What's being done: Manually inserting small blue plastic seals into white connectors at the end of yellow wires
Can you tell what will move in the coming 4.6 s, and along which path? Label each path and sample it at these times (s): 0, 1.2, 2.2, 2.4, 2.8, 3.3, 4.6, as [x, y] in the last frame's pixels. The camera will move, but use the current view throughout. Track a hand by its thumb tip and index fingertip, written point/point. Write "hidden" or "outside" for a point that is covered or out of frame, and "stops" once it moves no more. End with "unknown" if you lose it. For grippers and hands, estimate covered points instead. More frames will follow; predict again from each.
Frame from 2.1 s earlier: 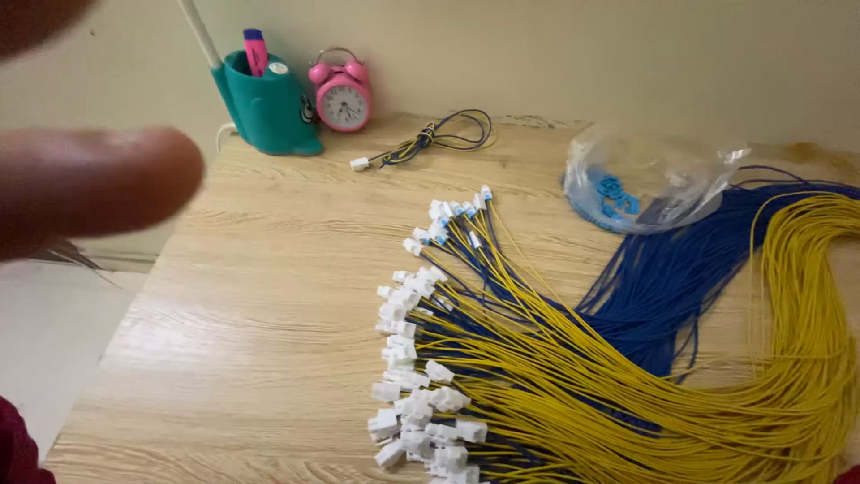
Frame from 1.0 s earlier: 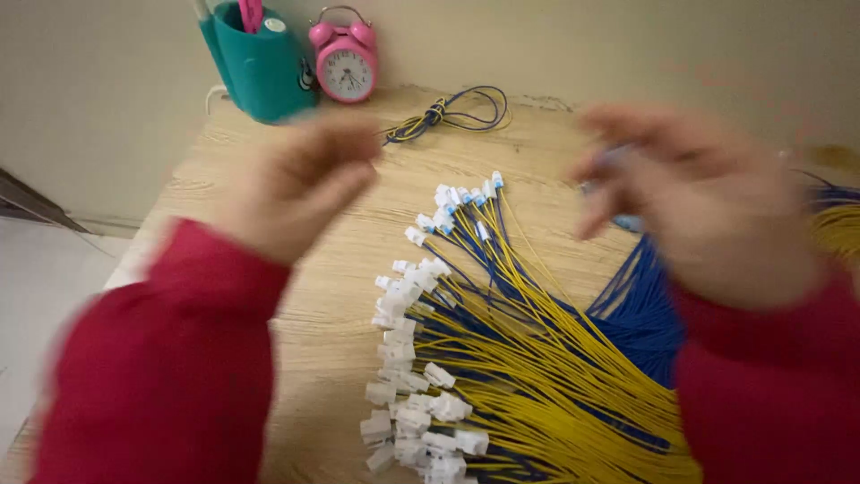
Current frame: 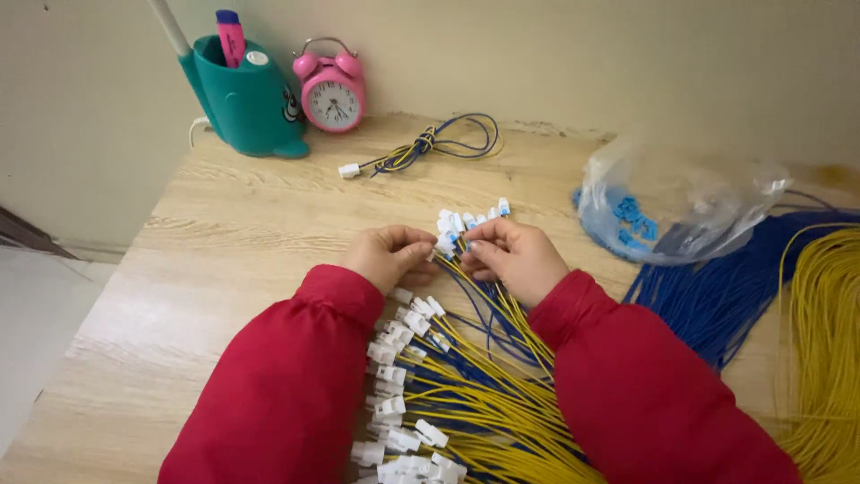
small blue plastic seal: [466, 246] [437, 261] [437, 262] [436, 261] [437, 259] [440, 256] hidden
right hand: [470, 247]/[466, 239] [444, 266]/[438, 269] [443, 259]/[437, 255] [441, 257]/[437, 253] [442, 255]/[444, 246] [445, 291]/[436, 288] [612, 193]/[617, 182]

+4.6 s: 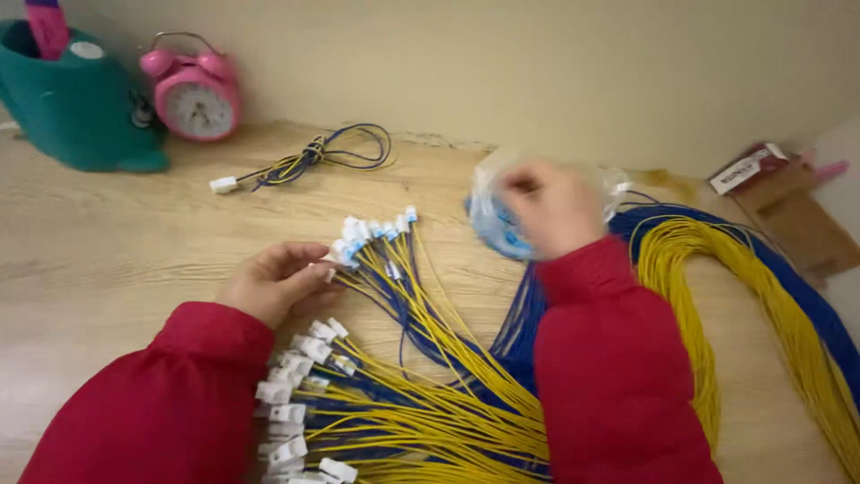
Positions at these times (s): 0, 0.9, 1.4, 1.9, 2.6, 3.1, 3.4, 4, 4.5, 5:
small blue plastic seal: hidden hidden hidden [388, 256] [353, 288] [346, 280] stops
right hand: [499, 201]/[502, 191] [520, 236]/[523, 235] [530, 206]/[532, 210] [397, 259]/[390, 247] [351, 301]/[347, 271] [346, 293]/[341, 269] [342, 295]/[340, 271] [348, 292]/[345, 274] [344, 286]/[344, 267] [342, 285]/[343, 265]

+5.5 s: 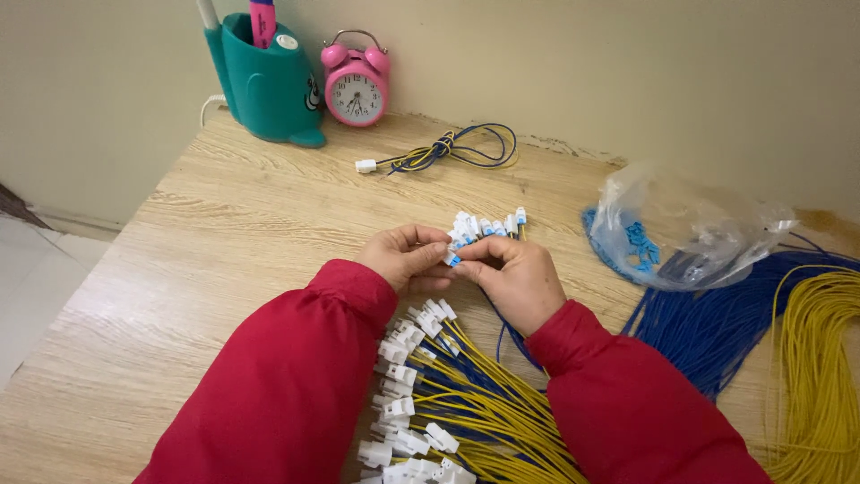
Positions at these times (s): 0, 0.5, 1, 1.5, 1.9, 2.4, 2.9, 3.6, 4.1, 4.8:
white connector with wires: hidden hidden [448, 308] [448, 308] [468, 296] [461, 294] [461, 294] [469, 289] stops
small blue plastic seal: hidden hidden hidden hidden hidden hidden hidden [677, 180] [479, 268] [474, 274]
left hand: [446, 249]/[446, 242] [446, 254]/[447, 244] [454, 249]/[444, 243] [460, 256]/[439, 252] [464, 286]/[475, 281] [455, 288]/[466, 278] [459, 287]/[468, 277] [466, 280]/[473, 276] [472, 281]/[478, 265] [472, 282]/[473, 274]
right hand: [454, 268]/[457, 253] [453, 265]/[460, 252] [466, 325]/[466, 318] [466, 328]/[472, 335] [484, 311]/[486, 319] [672, 240]/[673, 237] [659, 254]/[661, 255] [662, 192]/[662, 208] [481, 281]/[483, 277] [476, 277]/[470, 266]

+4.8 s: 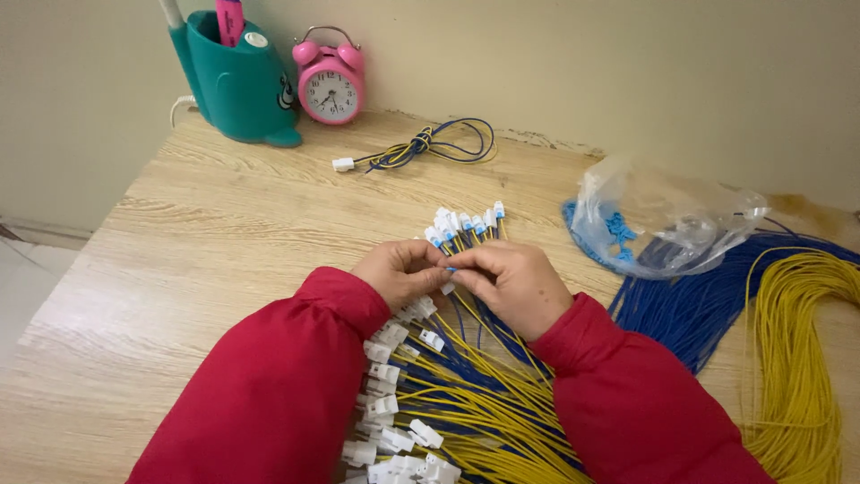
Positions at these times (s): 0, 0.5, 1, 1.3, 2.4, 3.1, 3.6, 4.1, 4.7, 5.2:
small blue plastic seal: [451, 270] [452, 294] [450, 296] [448, 297] [453, 297] [448, 289] [451, 289] hidden hidden [453, 288]
right hand: [453, 273]/[447, 262] [460, 298]/[458, 295] [454, 296]/[469, 304] [452, 303]/[458, 306] [454, 302]/[447, 272] [452, 290]/[452, 263] [439, 329]/[451, 323] [451, 312]/[464, 311] [628, 218]/[626, 214] [629, 246]/[626, 238]

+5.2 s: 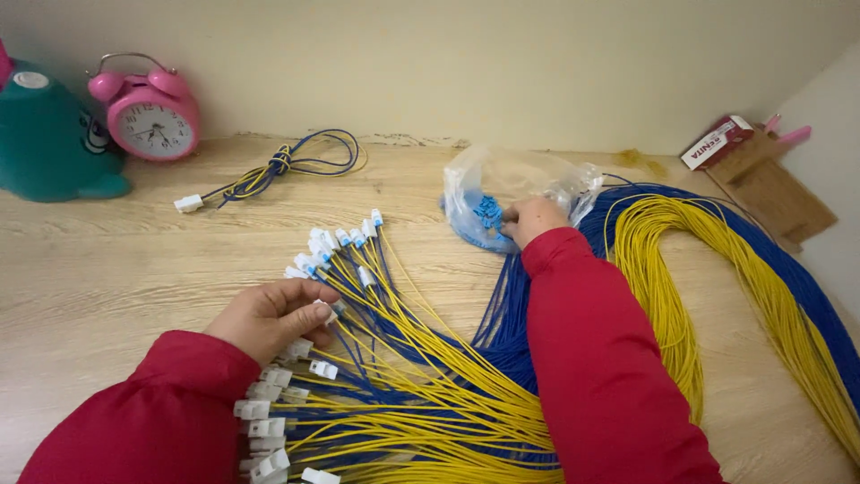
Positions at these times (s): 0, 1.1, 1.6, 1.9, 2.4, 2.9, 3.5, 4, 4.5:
right hand: [506, 226]/[503, 218] [502, 190]/[508, 189] [333, 337]/[337, 337] [330, 333]/[337, 334] [328, 328]/[338, 335] [337, 331]/[335, 320] [332, 328]/[326, 305] [331, 319]/[328, 299] [322, 331]/[322, 322]

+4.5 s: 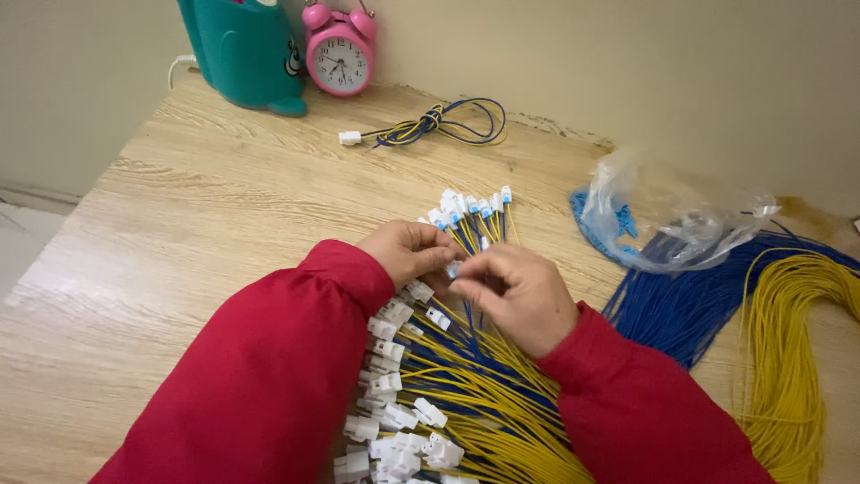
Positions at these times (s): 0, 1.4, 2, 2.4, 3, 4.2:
small blue plastic seal: hidden hidden hidden [645, 205] [467, 282] [453, 280]
right hand: [453, 283]/[455, 274] [639, 222]/[640, 218] [634, 228]/[633, 229] [647, 209]/[643, 198] [472, 287]/[470, 278] [457, 290]/[454, 292]

